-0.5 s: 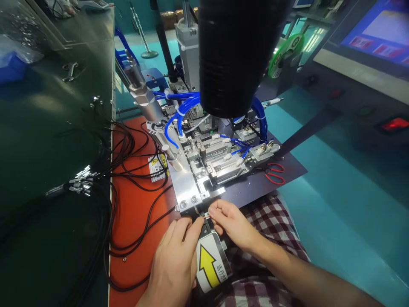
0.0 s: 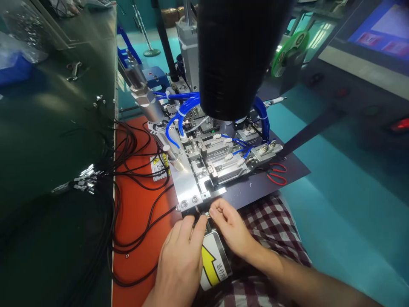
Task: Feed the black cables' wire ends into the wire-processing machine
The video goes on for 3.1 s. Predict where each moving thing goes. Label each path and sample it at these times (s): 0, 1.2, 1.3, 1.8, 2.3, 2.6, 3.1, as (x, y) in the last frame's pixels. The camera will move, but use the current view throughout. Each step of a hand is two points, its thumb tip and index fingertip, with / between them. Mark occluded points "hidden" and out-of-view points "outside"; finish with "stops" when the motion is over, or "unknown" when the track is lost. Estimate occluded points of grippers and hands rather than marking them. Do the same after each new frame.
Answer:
black cable: (129, 285) (123, 274) (123, 275) (127, 275) (123, 283) (117, 280) (117, 280)
left hand: (192, 237)/(206, 217) (167, 267)/(167, 238) (167, 268)/(168, 239) (192, 242)/(203, 221) (185, 259)/(198, 228) (162, 283)/(156, 252) (160, 272)/(157, 241)
right hand: (210, 208)/(213, 217) (219, 215)/(221, 224) (210, 210)/(216, 219) (205, 209)/(215, 218) (217, 206)/(219, 217) (234, 217)/(236, 227) (237, 228)/(237, 234)

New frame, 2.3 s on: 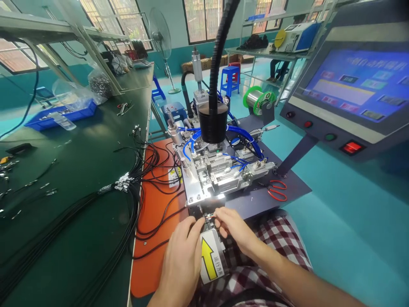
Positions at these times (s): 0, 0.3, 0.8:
left hand: (190, 243)/(202, 221) (170, 267)/(168, 238) (169, 259)/(169, 231)
right hand: (219, 210)/(221, 221) (233, 221)/(236, 232) (236, 232)/(237, 241)

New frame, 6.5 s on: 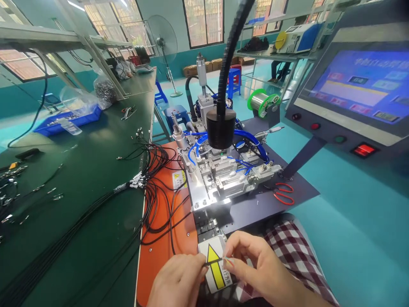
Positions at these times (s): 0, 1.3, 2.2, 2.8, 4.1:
left hand: (209, 273)/(217, 259) (222, 240)/(222, 245) (220, 242)/(221, 246) (224, 244)/(222, 252) (218, 237)/(216, 244)
right hand: (220, 259)/(226, 261) (223, 245)/(229, 258) (219, 239)/(224, 244) (221, 233)/(226, 241) (217, 237)/(220, 241)

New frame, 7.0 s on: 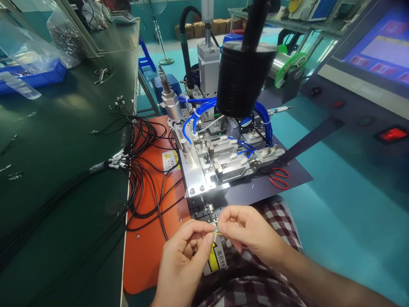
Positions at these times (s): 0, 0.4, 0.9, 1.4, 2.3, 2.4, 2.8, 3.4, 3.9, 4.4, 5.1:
black cable: (161, 209) (161, 208) (161, 207) (160, 208) (161, 206) (161, 206) (162, 206) (161, 207) (166, 196) (160, 197) (160, 195)
left hand: (215, 235)/(214, 234) (220, 239)/(216, 244) (215, 229)/(211, 240) (216, 231)/(213, 239) (216, 231)/(213, 237) (216, 232)/(214, 237) (217, 232)/(213, 237) (209, 239)/(218, 239) (220, 236)/(225, 244) (202, 216)/(212, 213) (196, 220)/(209, 208)
right hand: (218, 228)/(222, 235) (222, 237)/(223, 239) (218, 222)/(217, 227) (221, 233)/(221, 242) (218, 231)/(220, 238) (219, 229)/(221, 238) (217, 222)/(218, 232) (213, 226)/(220, 238) (219, 229)/(229, 243) (215, 204)/(221, 212) (210, 202)/(217, 210)

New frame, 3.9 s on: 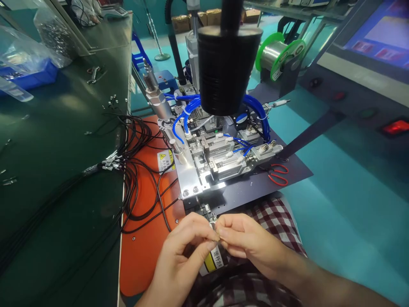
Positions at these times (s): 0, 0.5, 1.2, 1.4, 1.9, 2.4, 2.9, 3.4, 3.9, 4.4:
left hand: (215, 239)/(219, 247) (197, 218)/(208, 215) (192, 222)/(206, 209) (191, 223)/(206, 209) (193, 223)/(206, 209) stops
right hand: (214, 231)/(224, 246) (211, 205)/(217, 213) (206, 203)/(214, 211) (207, 203)/(214, 211) (212, 204)/(214, 211) stops

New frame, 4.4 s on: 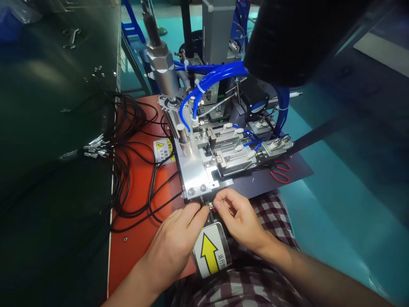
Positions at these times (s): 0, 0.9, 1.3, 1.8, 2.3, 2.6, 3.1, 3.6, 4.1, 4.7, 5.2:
black cable: (150, 191) (150, 190) (149, 191) (149, 192) (149, 192) (150, 191) (150, 192) (148, 190) (149, 191) (145, 197) (143, 173)
left hand: (197, 222)/(210, 209) (195, 222)/(210, 208) (197, 222)/(210, 209) (199, 221)/(211, 209) (199, 221)/(212, 209) (197, 221)/(210, 212) (196, 219)/(211, 210) (194, 224)/(207, 209) (197, 221)/(209, 208) (171, 240)/(182, 219) (164, 219)/(179, 197)
right hand: (218, 202)/(217, 208) (210, 202)/(212, 206) (214, 201)/(215, 209) (215, 206)/(219, 216) (216, 204)/(219, 213) (215, 199)/(218, 209) (213, 198)/(218, 207) (213, 197)/(217, 209) (213, 197)/(216, 209) (219, 197)/(216, 207) (238, 211)/(233, 218)

